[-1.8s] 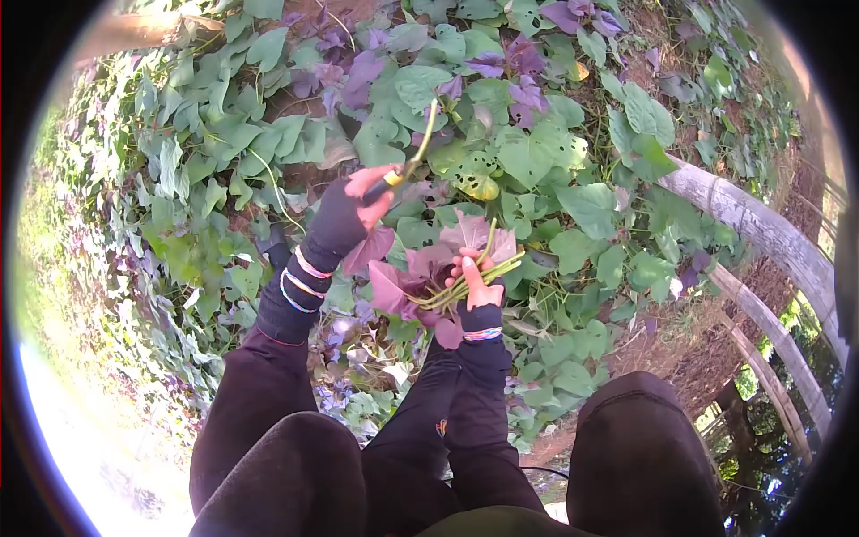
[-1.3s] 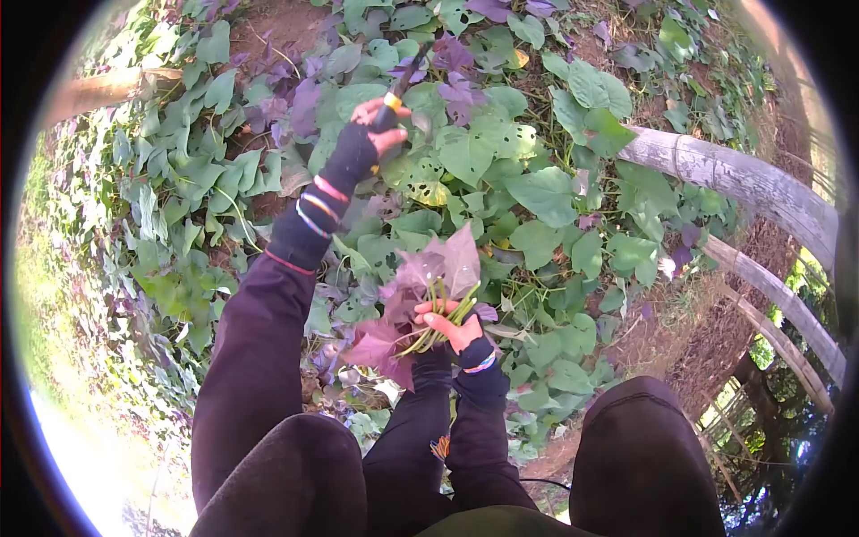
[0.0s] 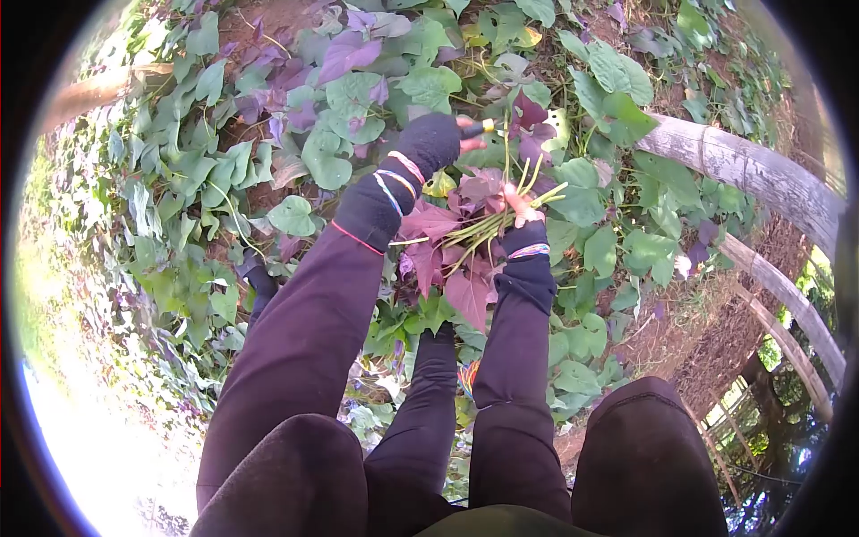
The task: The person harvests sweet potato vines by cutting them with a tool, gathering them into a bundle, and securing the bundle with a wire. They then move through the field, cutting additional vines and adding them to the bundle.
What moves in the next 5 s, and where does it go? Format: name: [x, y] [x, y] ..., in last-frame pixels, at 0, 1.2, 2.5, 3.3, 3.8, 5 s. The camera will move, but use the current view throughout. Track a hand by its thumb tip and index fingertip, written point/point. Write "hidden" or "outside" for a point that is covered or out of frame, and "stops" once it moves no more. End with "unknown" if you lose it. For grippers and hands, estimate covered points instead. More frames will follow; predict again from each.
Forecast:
small knife with black and yellow handle: [487, 126] [247, 231] [216, 212] hidden [225, 102] [361, 107]
bundle of sweet potato vines: [472, 231] [336, 258] [305, 362] [105, 232] [223, 146] [371, 155]
left hand: [477, 143]/[465, 128] [260, 240]/[254, 211] [238, 233]/[242, 218] unknown
right hand: [510, 187]/[505, 190] [337, 217]/[338, 225] [294, 361]/[294, 352] [103, 166]/[118, 150] [234, 125]/[230, 118] [399, 124]/[395, 118]

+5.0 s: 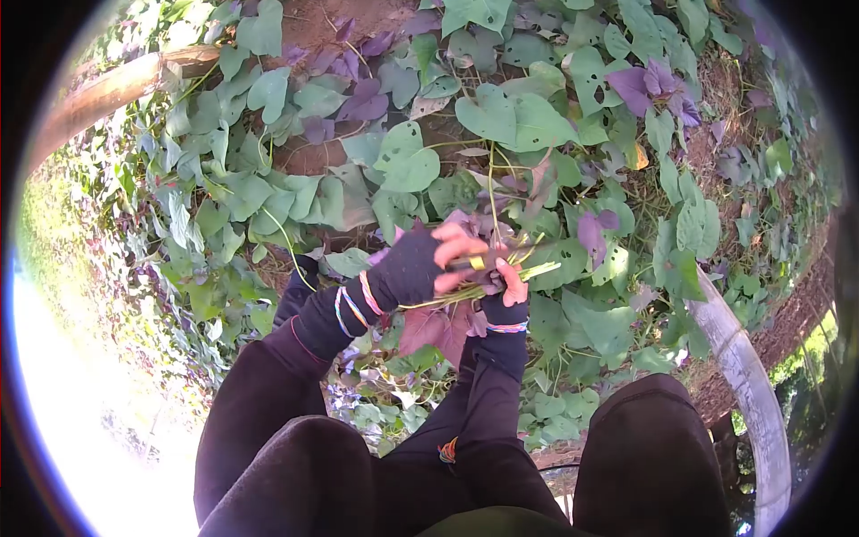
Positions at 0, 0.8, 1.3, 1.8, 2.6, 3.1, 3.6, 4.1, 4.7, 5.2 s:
small knife with black and yellow handle: [476, 262] [470, 141] [414, 163] [376, 199] [390, 90] [381, 312] [315, 259] [271, 243] [389, 255] [325, 168]
bundle of sweet potato vines: [467, 289] [453, 293] [430, 289] [413, 266] [416, 265] [352, 272] [374, 284] [387, 270] [390, 264] [387, 272]
left hand: [455, 269]/[472, 243] [442, 139]/[460, 129] [415, 178]/[407, 170] [371, 209]/[375, 189] [401, 115]/[402, 96] [364, 315]/[384, 293] [309, 280]/[313, 264] [283, 255]/[279, 249] [381, 262]/[385, 245] [323, 184]/[321, 171]
right hand: [501, 267]/[495, 248] [489, 283]/[481, 264] [445, 301]/[435, 284] [443, 243]/[438, 232] [436, 256]/[431, 245] [364, 246]/[347, 266] [379, 267]/[379, 260] [391, 268]/[390, 257] [413, 249]/[410, 238] [404, 254]/[401, 250]

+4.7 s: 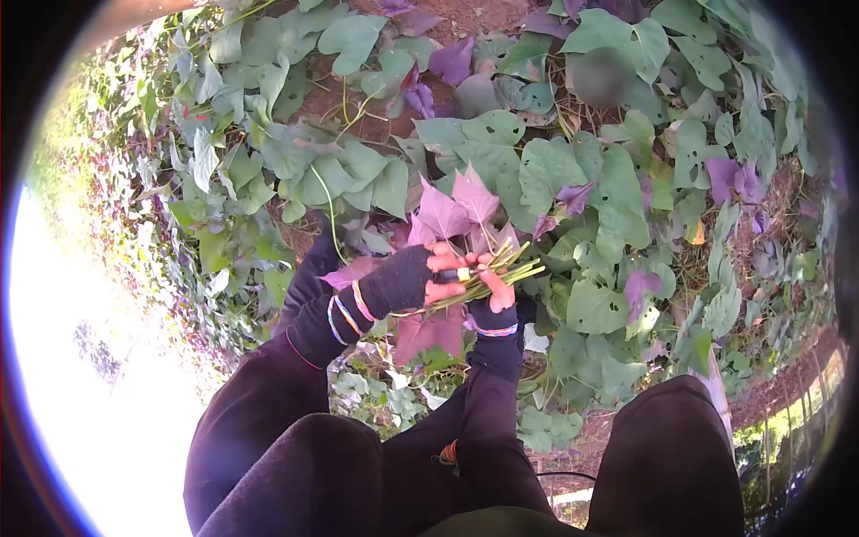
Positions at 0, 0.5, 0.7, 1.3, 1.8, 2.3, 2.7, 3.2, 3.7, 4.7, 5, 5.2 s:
small knife with black and yellow handle: [463, 274] [417, 158] [436, 320] [486, 176] [408, 239] [331, 288] [356, 161] [317, 188] [240, 48] [393, 160] hidden hidden
bundle of sweet potato vines: [456, 279] [447, 282] [455, 278] [470, 337] [452, 349] [429, 333] [397, 300] [403, 217] [331, 153] [438, 383] [639, 489] [694, 536]
left hand: [451, 278]/[462, 262] [409, 175]/[411, 160] [418, 320]/[432, 302] [464, 166]/[463, 162] [410, 258]/[417, 244] [323, 291]/[322, 252] [354, 181]/[350, 163] [315, 200]/[316, 165] [250, 60]/[243, 52] [413, 221]/[424, 175] unknown
right hand: [486, 270]/[483, 257] [471, 270]/[467, 262] [472, 263]/[459, 259] [462, 352]/[472, 335] [412, 384]/[412, 363] [466, 326]/[474, 299] [449, 302]/[453, 282] [415, 186]/[417, 178] [331, 144]/[334, 104] [427, 400]/[420, 353] [698, 479]/[715, 445] [737, 526]/[765, 488]

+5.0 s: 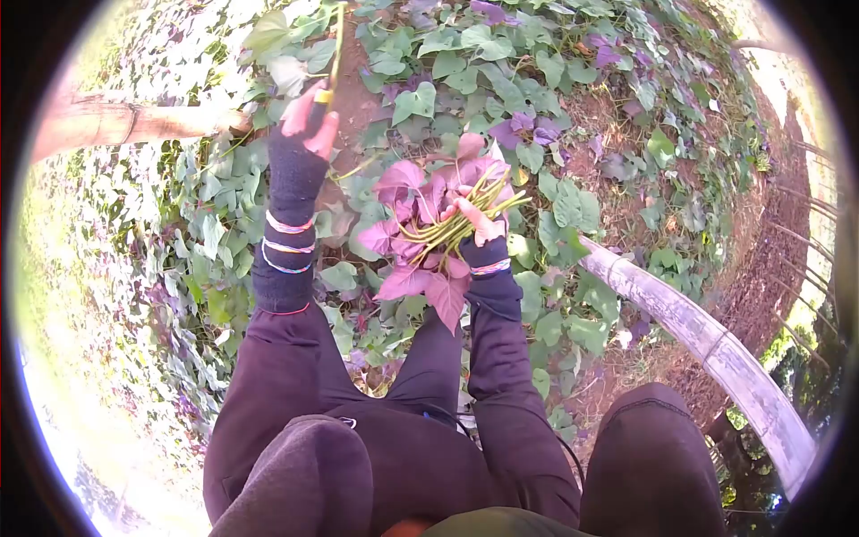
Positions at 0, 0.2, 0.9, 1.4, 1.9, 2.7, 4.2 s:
small knife with black and yellow handle: [323, 97] [460, 192] [306, 66] [369, 61] [422, 169] [375, 107] [345, 68]
bundle of sweet potato vines: [440, 231] [460, 204] [302, 139] [419, 172] [422, 167] [417, 185] [395, 181]
left hand: [336, 121]/[334, 95] [437, 198]/[463, 169] [318, 75]/[319, 74] [379, 70]/[371, 63] [421, 176]/[432, 168] [373, 115]/[373, 113] [360, 75]/[359, 70]
right hand: [462, 204]/[462, 191] [492, 185]/[488, 165] [335, 109]/[329, 104] [430, 160]/[431, 159] [426, 161]/[427, 160] [424, 185]/[421, 178] [400, 179]/[397, 176]

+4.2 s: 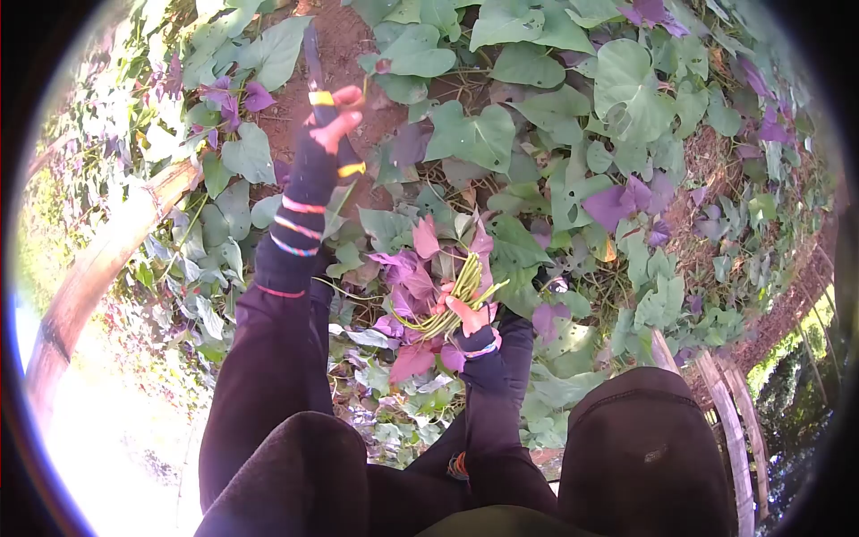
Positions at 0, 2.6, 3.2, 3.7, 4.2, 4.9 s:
small knife with black and yellow handle: [321, 99] hidden [179, 293] [159, 277] [215, 307] [226, 157]
bundle of sweet potato vines: [440, 302] hidden [387, 264] [328, 231] [220, 208] [281, 249]

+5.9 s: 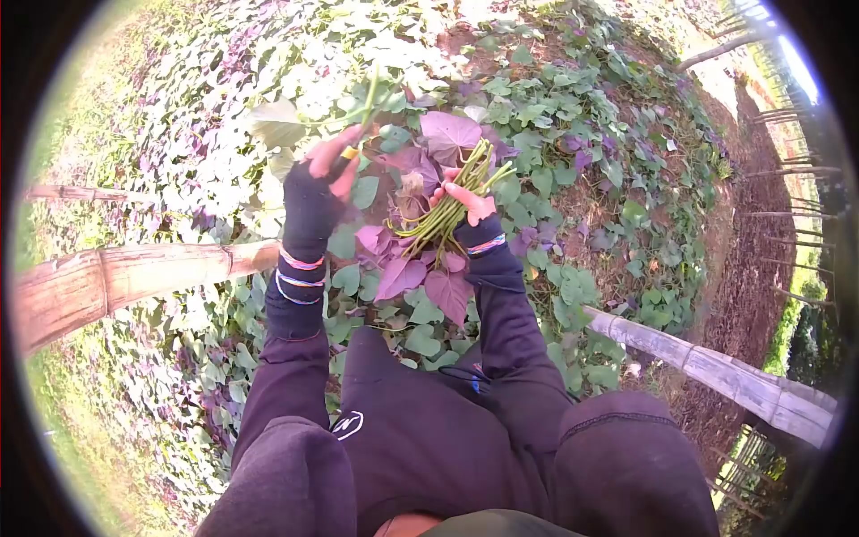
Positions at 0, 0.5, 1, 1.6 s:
small knife with black and yellow handle: [349, 153] [331, 169] [406, 192] hidden
bundle of sweet potato vines: [440, 215] [433, 234] [448, 220] [686, 202]
left hand: [349, 161]/[350, 135] [371, 196]/[370, 174] [409, 204]/[414, 188] [288, 318]/[283, 311]
right hand: [449, 188]/[448, 175] [472, 181]/[447, 167] [500, 165]/[490, 134] [729, 189]/[734, 170]

